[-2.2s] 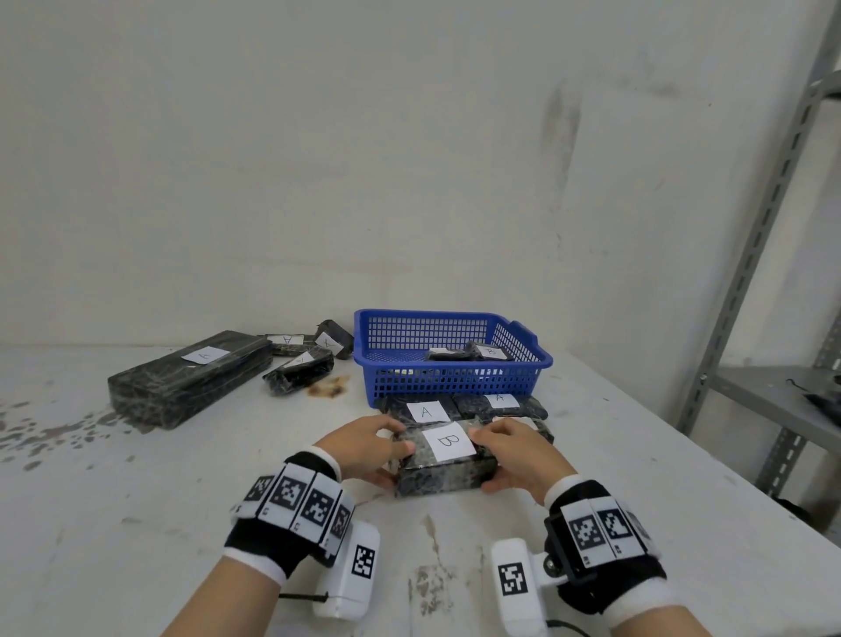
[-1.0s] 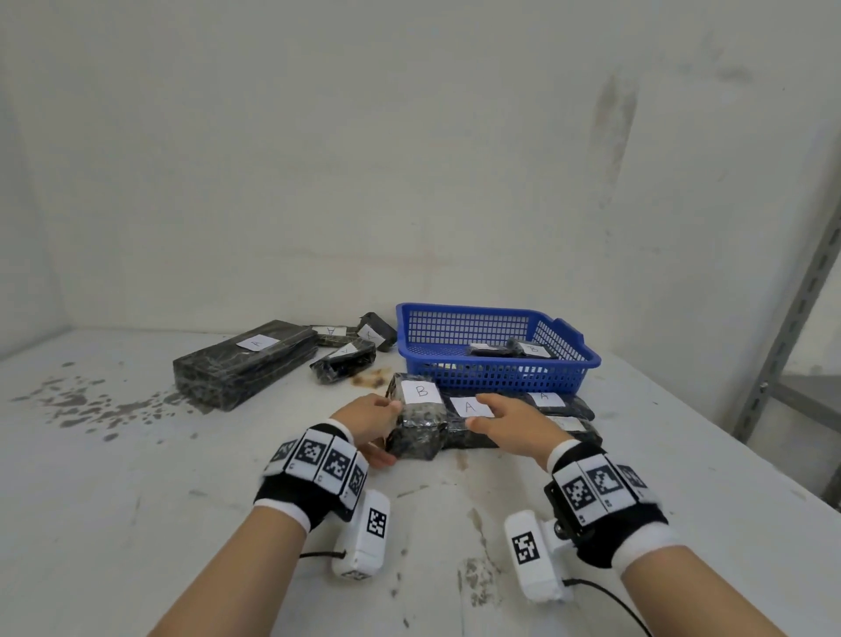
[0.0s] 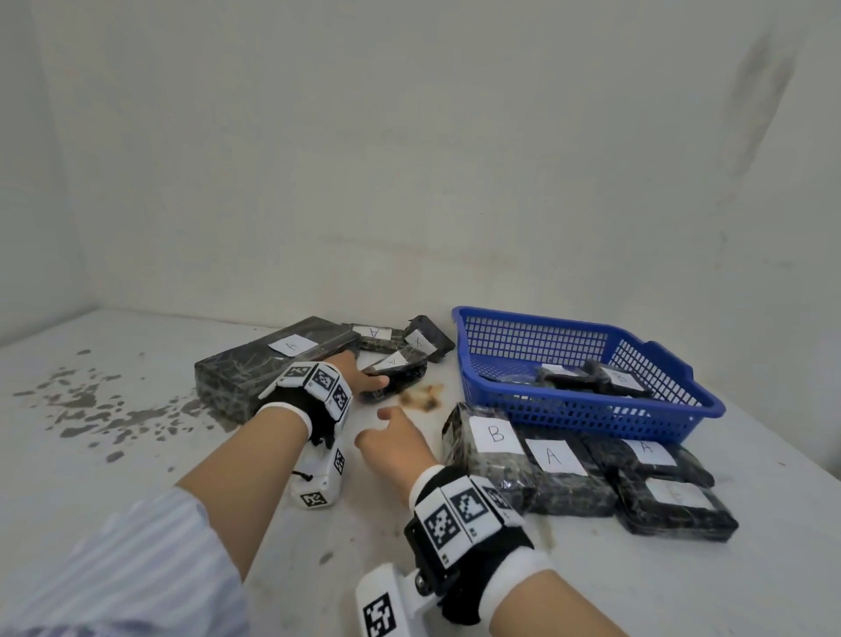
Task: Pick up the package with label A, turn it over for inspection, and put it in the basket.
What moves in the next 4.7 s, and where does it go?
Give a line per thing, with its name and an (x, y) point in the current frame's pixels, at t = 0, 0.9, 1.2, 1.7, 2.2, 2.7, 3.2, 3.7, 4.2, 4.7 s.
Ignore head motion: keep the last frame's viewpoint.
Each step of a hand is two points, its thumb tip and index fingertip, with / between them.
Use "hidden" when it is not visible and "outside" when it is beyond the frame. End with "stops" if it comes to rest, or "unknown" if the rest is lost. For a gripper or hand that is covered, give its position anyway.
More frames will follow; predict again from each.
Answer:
small black package labeled A: (393, 372) (503, 309) (572, 289) (564, 270) (549, 260) (541, 268) (545, 272) (551, 275) (536, 265) (533, 274)
left hand: (385, 375)/(347, 355) (461, 319)/(460, 268) (528, 283)/(505, 255) (529, 262)/(516, 244) (525, 259)/(503, 242) (510, 251)/(500, 250) (533, 262)/(504, 252) (529, 242)/(508, 252) (528, 253)/(499, 229) (497, 263)/(499, 239)
right hand: (362, 431)/(379, 406) (557, 319)/(558, 277) (633, 307)/(631, 267) (614, 283)/(607, 251) (580, 272)/(583, 244) (581, 261)/(571, 249) (579, 258)/(576, 255) (579, 254)/(579, 256) (578, 264)/(571, 229) (565, 270)/(561, 243)

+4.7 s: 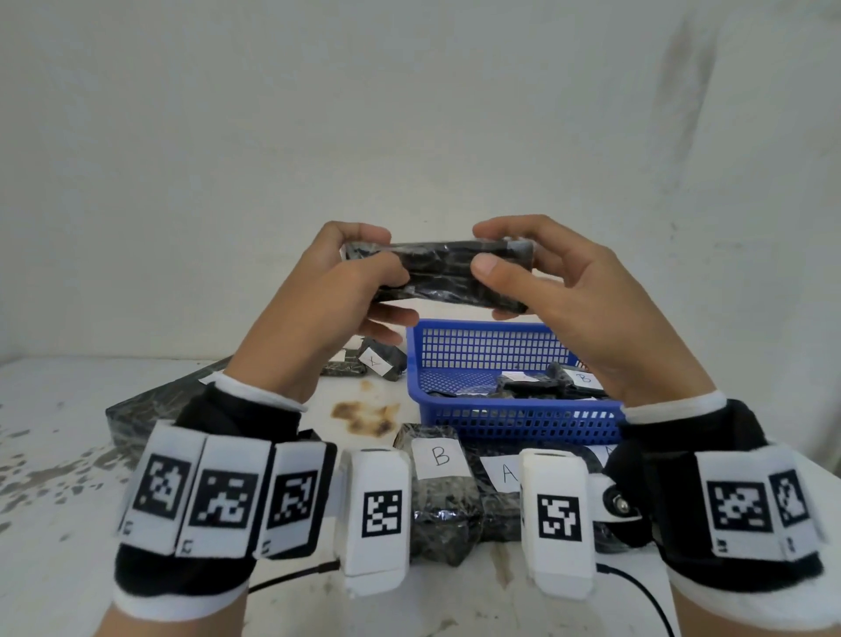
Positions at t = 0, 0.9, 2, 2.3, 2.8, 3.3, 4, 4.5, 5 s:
small black package labeled A: (439, 273) (451, 267) (462, 276) (448, 263) (441, 269) (454, 278) (458, 256) (442, 275) (453, 297)
left hand: (401, 265)/(400, 238) (425, 270)/(414, 247) (445, 238)/(421, 270) (419, 242)/(403, 232) (417, 266)/(414, 258) (447, 272)/(417, 258) (412, 245)/(416, 239) (415, 228)/(409, 255) (415, 234)/(416, 236)
right hand: (472, 266)/(467, 236) (486, 256)/(489, 219) (458, 273)/(491, 272) (477, 256)/(509, 164) (491, 257)/(482, 239) (467, 279)/(489, 259) (489, 262)/(488, 215) (478, 255)/(461, 257) (458, 272)/(446, 276)

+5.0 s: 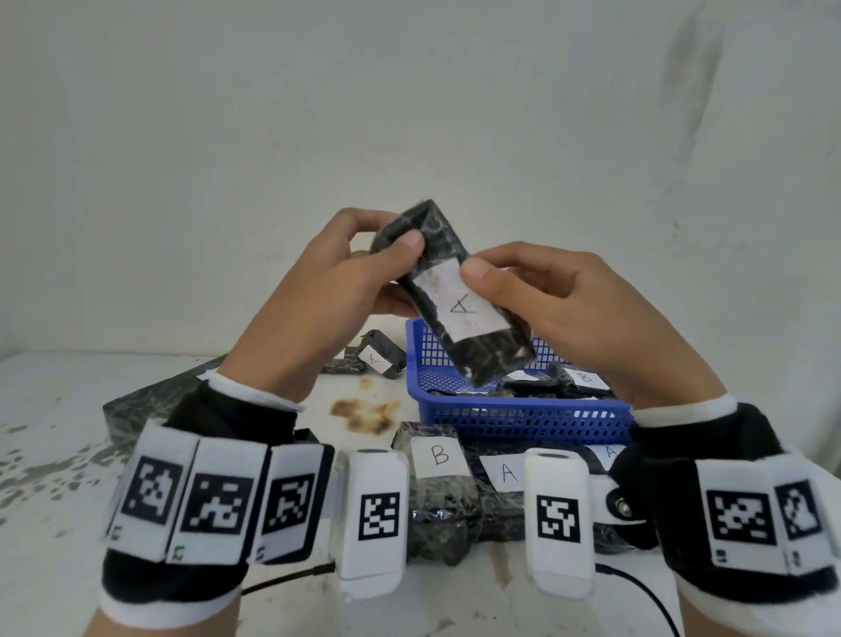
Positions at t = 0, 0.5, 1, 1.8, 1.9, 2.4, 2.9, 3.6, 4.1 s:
small black package labeled A: (453, 294) (447, 283) (454, 277) (441, 254) (441, 254) (452, 282) (463, 301) (460, 277) (449, 270)
left hand: (416, 230)/(416, 233) (459, 247)/(459, 212) (440, 241)/(454, 239) (434, 250)/(422, 223) (431, 242)/(422, 228) (430, 237)/(429, 249) (433, 233)/(441, 271) (442, 242)/(449, 284) (413, 212)/(419, 283)
right hand: (459, 269)/(446, 273) (461, 265)/(444, 242) (466, 276)/(457, 258) (449, 304)/(468, 224) (447, 306)/(461, 232) (447, 282)/(452, 252) (464, 250)/(457, 235) (465, 266)/(468, 237) (460, 271)/(455, 247)

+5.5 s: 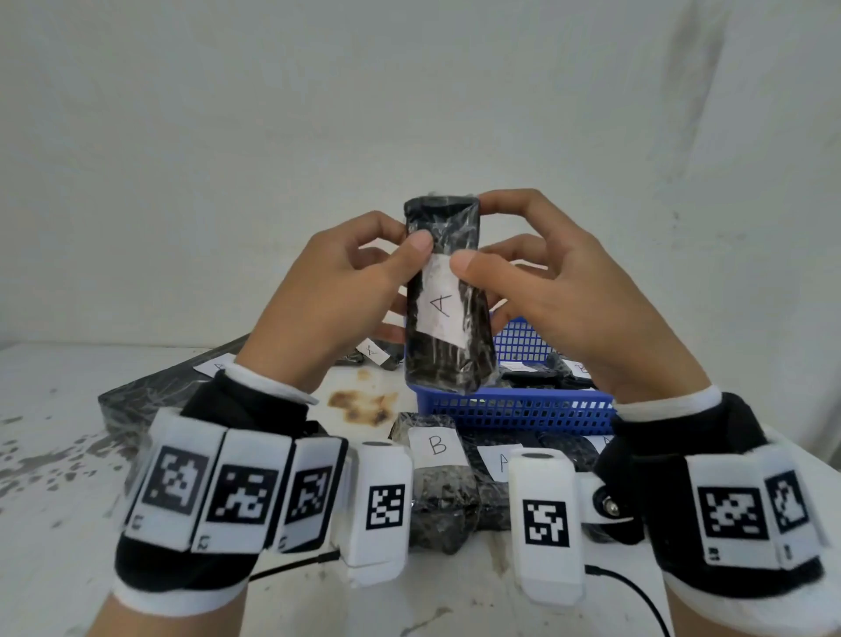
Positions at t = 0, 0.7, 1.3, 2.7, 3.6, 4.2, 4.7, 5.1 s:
small black package labeled A: (447, 294) (457, 250) (460, 245) (491, 273) (461, 365) stops
left hand: (434, 238)/(429, 260) (404, 222)/(399, 223) (432, 239)/(421, 234) (414, 247)/(397, 259) (427, 354)/(417, 325) stops
right hand: (451, 260)/(462, 212) (499, 225)/(502, 204) (494, 261)/(505, 211) (536, 276)/(535, 248) (479, 345)/(480, 349) (475, 344)/(474, 344) (477, 352)/(476, 349) (473, 356)/(475, 351)

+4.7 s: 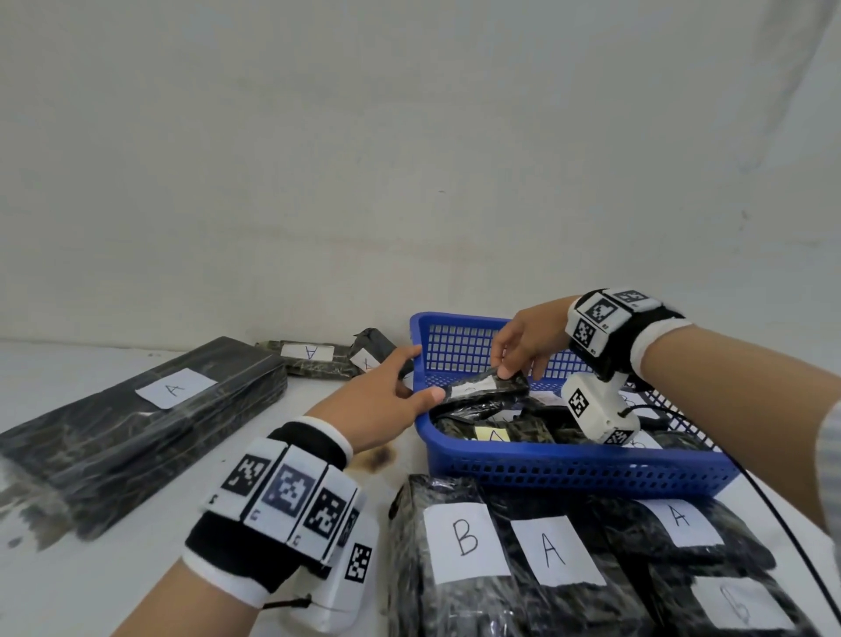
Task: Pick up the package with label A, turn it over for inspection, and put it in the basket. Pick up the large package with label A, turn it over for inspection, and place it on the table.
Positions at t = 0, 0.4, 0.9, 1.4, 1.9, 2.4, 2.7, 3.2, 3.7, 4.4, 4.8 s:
small black package labeled A: (478, 394) (478, 395) (478, 398) (494, 394) (499, 402) (491, 410) (484, 407) stops
large black package labeled A: (147, 423) (147, 423) (147, 423) (147, 423) (147, 423) (147, 423) (147, 423) (147, 423) (147, 423) (208, 382) (373, 296)
left hand: (447, 384)/(427, 338) (445, 383)/(426, 339) (442, 394)/(428, 343) (487, 403)/(470, 362) (479, 414)/(485, 383) (480, 407)/(492, 391) (477, 383)/(485, 368) (461, 328)/(456, 330) (200, 415)/(113, 352) (165, 428)/(80, 342) (292, 432)/(236, 185)
right hand: (501, 375)/(499, 372) (494, 379)/(496, 374) (496, 386)/(496, 382) (537, 394)/(493, 371) (552, 404)/(536, 398) (549, 402)/(529, 399) (560, 380)/(539, 381) (571, 326)/(566, 325) (541, 398)/(533, 411) (526, 424)/(520, 400) (636, 255)/(562, 256)

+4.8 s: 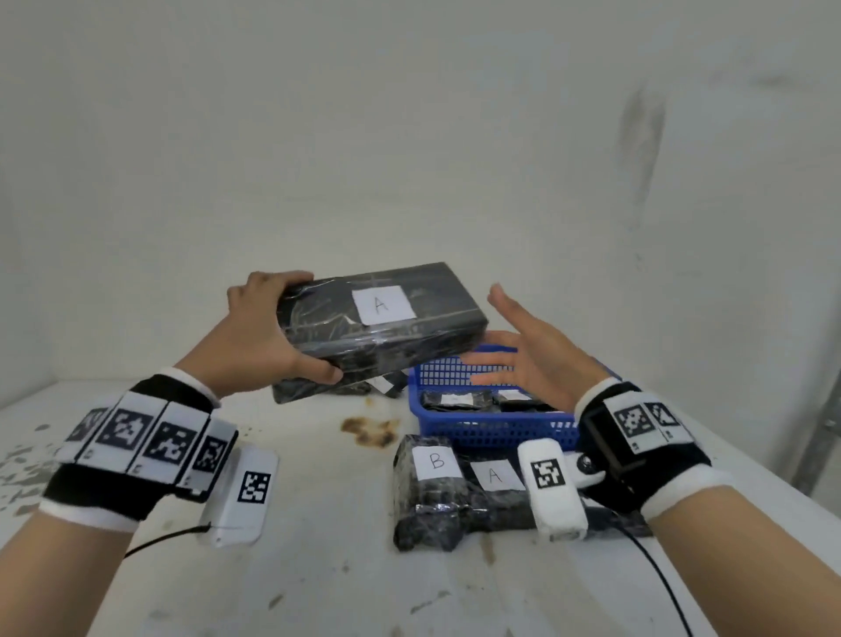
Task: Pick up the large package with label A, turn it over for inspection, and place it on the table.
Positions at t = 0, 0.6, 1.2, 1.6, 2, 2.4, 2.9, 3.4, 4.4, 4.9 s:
large black package labeled A: (378, 327) (479, 253) (454, 234) (447, 254) (460, 262) (454, 269) (448, 265) (452, 265) (447, 281) (444, 295)
left hand: (346, 380)/(315, 277) (414, 280)/(374, 204) (388, 264)/(335, 188) (413, 283)/(353, 232) (455, 303)/(369, 246) (458, 301)/(357, 242) (406, 270)/(346, 246) (345, 251)/(341, 218) (444, 306)/(346, 242) (457, 298)/(344, 260)
right hand: (484, 297)/(474, 297) (570, 291)/(587, 235) (523, 266)/(548, 214) (494, 289)/(525, 252) (486, 293)/(546, 240) (472, 297)/(540, 261) (504, 274)/(536, 246) (556, 256)/(538, 238) (481, 299)/(531, 252) (464, 296)/(535, 255)

